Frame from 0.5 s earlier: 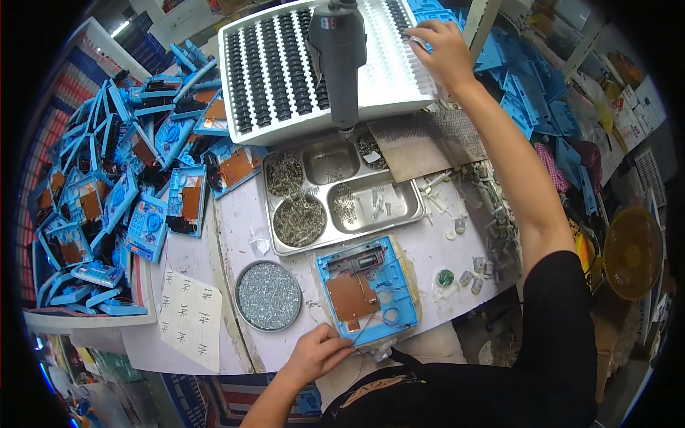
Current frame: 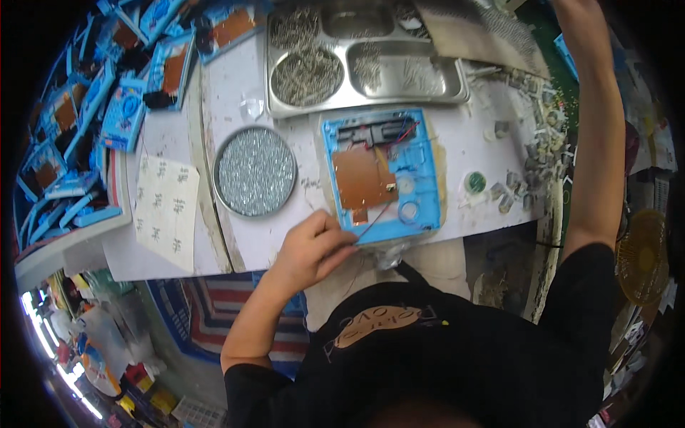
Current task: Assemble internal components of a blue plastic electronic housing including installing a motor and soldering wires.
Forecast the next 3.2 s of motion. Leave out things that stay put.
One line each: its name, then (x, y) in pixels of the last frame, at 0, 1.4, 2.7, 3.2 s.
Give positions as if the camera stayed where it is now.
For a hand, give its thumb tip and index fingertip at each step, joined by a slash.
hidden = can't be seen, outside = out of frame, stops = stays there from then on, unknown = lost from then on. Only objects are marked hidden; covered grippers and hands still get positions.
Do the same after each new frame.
grey-white plastic block: hidden hidden (433, 235) (486, 216)
thin white plastic rod: hidden hidden (404, 232) (460, 212)
left hand: (351, 249)/(352, 236) (372, 193)/(379, 174) (377, 225)/(379, 212) (412, 186)/(415, 172)
right hand: (530, 11)/outside (509, 109)/(512, 98) (442, 246)/(447, 229) (483, 234)/(492, 211)

